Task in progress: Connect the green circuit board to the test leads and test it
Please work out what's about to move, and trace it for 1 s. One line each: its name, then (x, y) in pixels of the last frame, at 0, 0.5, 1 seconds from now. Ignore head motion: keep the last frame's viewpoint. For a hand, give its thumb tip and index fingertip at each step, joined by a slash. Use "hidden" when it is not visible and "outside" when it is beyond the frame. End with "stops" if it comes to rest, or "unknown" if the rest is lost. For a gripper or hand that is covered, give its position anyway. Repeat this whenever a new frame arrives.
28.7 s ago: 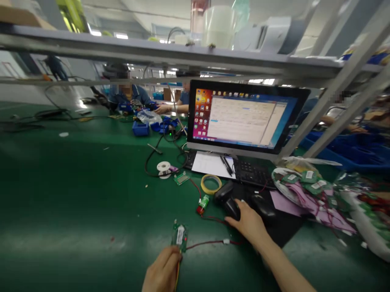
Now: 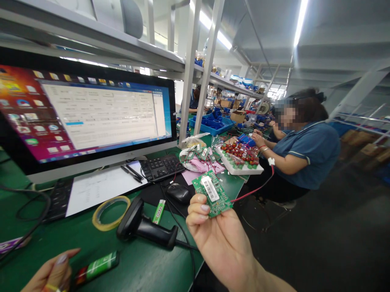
green circuit board with red wire: (211, 193) (212, 196) (202, 203)
right hand: (204, 196)/(207, 197) (205, 200)/(212, 204) (194, 209)/(201, 213)

